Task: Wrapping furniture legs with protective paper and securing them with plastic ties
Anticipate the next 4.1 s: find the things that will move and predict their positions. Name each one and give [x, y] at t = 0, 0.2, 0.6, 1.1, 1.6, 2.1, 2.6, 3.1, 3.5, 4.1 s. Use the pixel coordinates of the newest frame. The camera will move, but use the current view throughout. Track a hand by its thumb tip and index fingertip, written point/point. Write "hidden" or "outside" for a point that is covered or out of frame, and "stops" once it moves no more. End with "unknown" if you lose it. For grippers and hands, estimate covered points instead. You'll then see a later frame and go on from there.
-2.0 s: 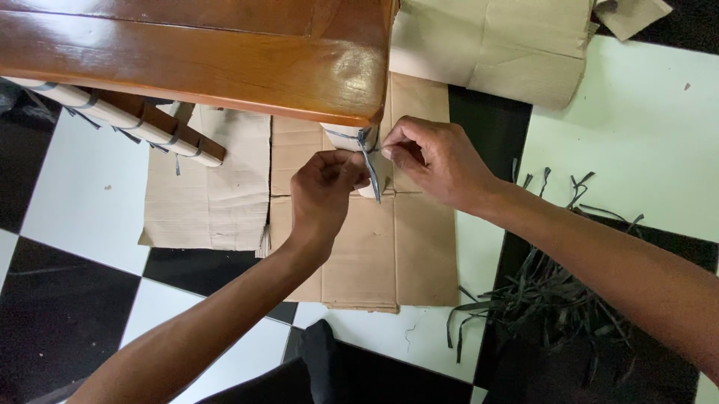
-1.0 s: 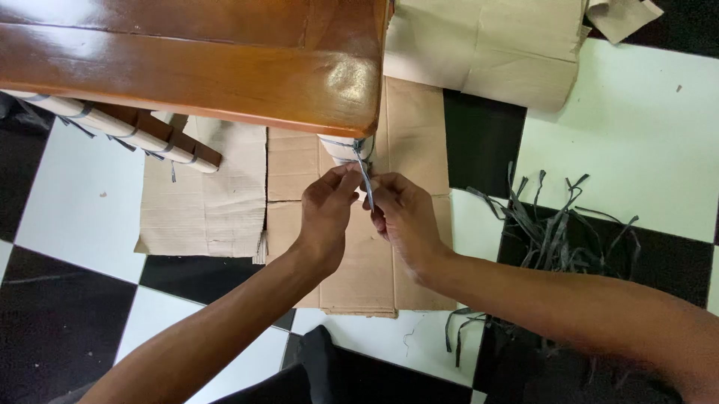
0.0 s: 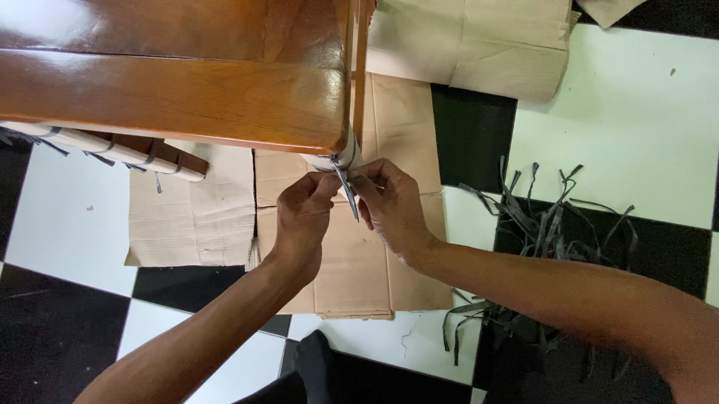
left hand: [344, 177]/[345, 188] [345, 179]/[347, 188] [345, 186]/[347, 183] [340, 179]/[344, 189] [333, 175]/[340, 193] [332, 174]/[338, 192] [333, 181]/[339, 200] [325, 188]/[332, 205] [324, 184]/[330, 199] [334, 167]/[337, 177]
right hand: [354, 179]/[353, 182] [357, 178]/[353, 177] [352, 176]/[352, 175] [357, 170]/[353, 179] [357, 178]/[354, 187] [351, 198]/[362, 205] [367, 193]/[377, 201] [380, 163]/[391, 169] [353, 168]/[358, 165] [354, 151]/[362, 157]

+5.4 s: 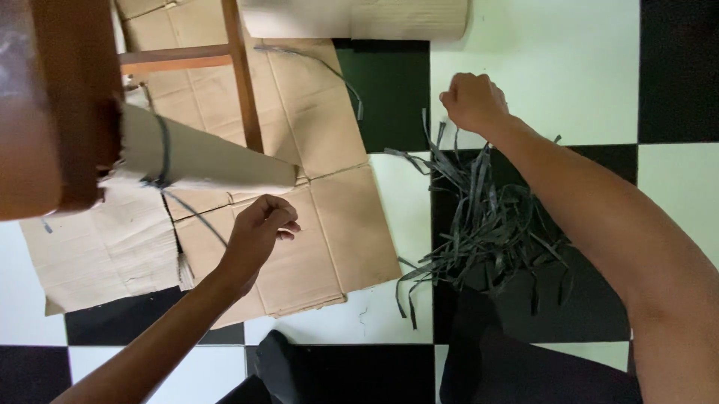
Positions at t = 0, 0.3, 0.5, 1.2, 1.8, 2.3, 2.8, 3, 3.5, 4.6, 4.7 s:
dark gray plastic tie: hidden [446, 139] [460, 101] [364, 117] [189, 147] [197, 165] [199, 198] [200, 211] [219, 193] [233, 195] [235, 194]
left hand: [287, 213]/[293, 216] [315, 204]/[318, 210] [299, 226]/[298, 232] [169, 127]/[166, 125] [166, 201]/[174, 208] [197, 216]/[196, 225] [221, 234]/[217, 254] [220, 237]/[219, 255] [206, 205]/[206, 201] [222, 195]/[234, 200] [232, 199]/[238, 190]
right hand: [446, 92]/[455, 105] [443, 139]/[451, 146] [461, 84]/[459, 91] [203, 95]/[194, 101] [286, 159]/[238, 157] [272, 174]/[238, 175] [219, 197]/[220, 193] [214, 214]/[202, 208] [243, 206]/[257, 206] stops

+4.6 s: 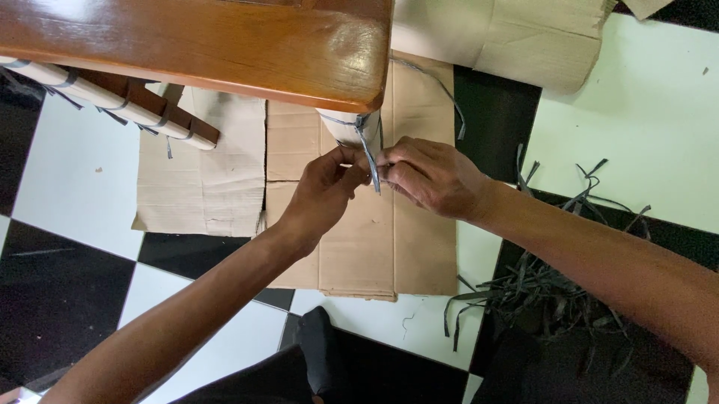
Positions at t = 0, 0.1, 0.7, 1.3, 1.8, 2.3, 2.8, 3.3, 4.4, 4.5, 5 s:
dark gray plastic tie: [376, 166] [377, 166] [373, 165] [368, 143] [368, 142] [359, 148] [362, 145] [364, 147] stops
left hand: [368, 164]/[372, 171] [373, 169]/[374, 165] [360, 171]/[363, 172] [347, 154]/[353, 159] [340, 162]/[349, 167] [338, 157]/[348, 169] [343, 153]/[344, 152] [362, 160]/[365, 167] [371, 159]/[370, 159] [376, 159]/[373, 159] [368, 162]/[373, 165]
right hand: [382, 173]/[393, 179] [385, 174]/[395, 179] [380, 170]/[394, 180] [399, 139]/[404, 143] [404, 122]/[406, 125] [381, 135]/[387, 137] [379, 140]/[383, 138] [384, 146]/[384, 145] [385, 154]/[383, 149] [388, 151]/[390, 152] [371, 145]/[375, 148]

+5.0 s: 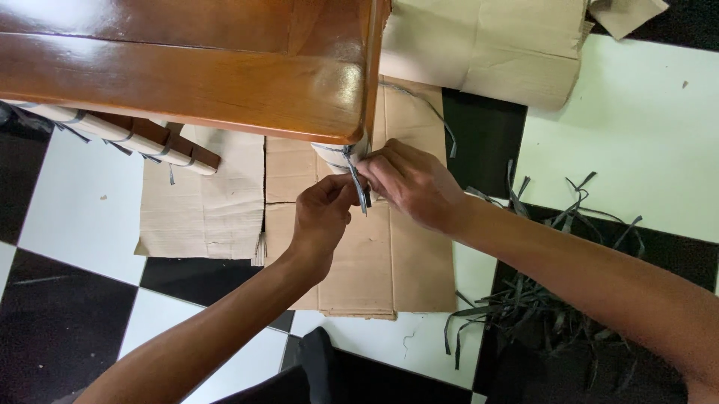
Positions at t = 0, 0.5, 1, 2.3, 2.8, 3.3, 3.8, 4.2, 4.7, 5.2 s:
dark gray plastic tie: hidden hidden hidden hidden [557, 227] [578, 193] [367, 162] [383, 164] [321, 175] [329, 184]
left hand: [360, 184]/[365, 186] [349, 187]/[357, 185] [357, 185]/[355, 179] [341, 248]/[340, 241] [396, 279]/[396, 275] [421, 274]/[425, 268] [242, 259]/[238, 254] [246, 258]/[239, 256] [293, 190]/[287, 192] [327, 211]/[318, 216]
right hand: [362, 170]/[365, 172] [363, 184]/[362, 174] [363, 174]/[369, 174] [531, 152]/[534, 155] [566, 238]/[566, 232] [562, 199]/[556, 195] [373, 167]/[372, 168] [381, 166]/[382, 169] [395, 188]/[391, 187] [386, 207]/[385, 195]

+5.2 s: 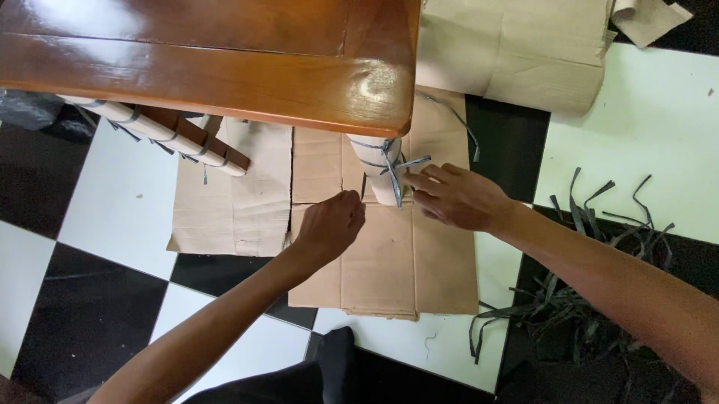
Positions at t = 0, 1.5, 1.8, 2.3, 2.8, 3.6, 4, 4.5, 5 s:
dark gray plastic tie: [365, 182] [411, 205] [400, 199] [402, 202] [398, 203] [398, 196] [398, 186] [405, 188] [396, 188]
left hand: [362, 209]/[352, 214] [400, 203]/[397, 202] [396, 204]/[388, 200] [391, 208]/[394, 204] [389, 208]/[393, 201] [391, 196]/[394, 200] [369, 199]/[378, 203] [386, 202]/[393, 207] [371, 188]/[376, 198]
right hand: [421, 206]/[421, 194] [416, 207]/[411, 209] [419, 201]/[416, 199] [414, 202]/[418, 204] [415, 204]/[413, 206] [418, 206]/[402, 203] [435, 176]/[427, 176] [437, 146]/[434, 158] [425, 137]/[426, 145]

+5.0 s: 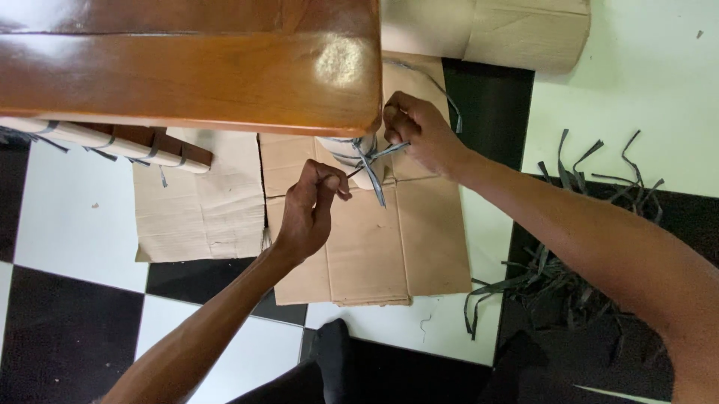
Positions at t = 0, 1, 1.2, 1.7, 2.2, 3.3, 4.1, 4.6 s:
dark gray plastic tie: [362, 169] [360, 171] [368, 168] [368, 166] [371, 165] [367, 156] [367, 154] [361, 152]
left hand: [333, 174]/[340, 184] [356, 174]/[360, 175] [361, 173]/[365, 172] [359, 164]/[363, 167] [363, 166]/[366, 170] [360, 170]/[361, 169] [361, 164]/[358, 161] [349, 158]/[346, 161]
right hand: [388, 108]/[389, 118] [380, 162]/[379, 161] [379, 172]/[373, 171] [377, 184]/[363, 185] [373, 184]/[363, 189] [369, 160]/[367, 167] [368, 157]/[368, 168] [379, 143]/[377, 145]

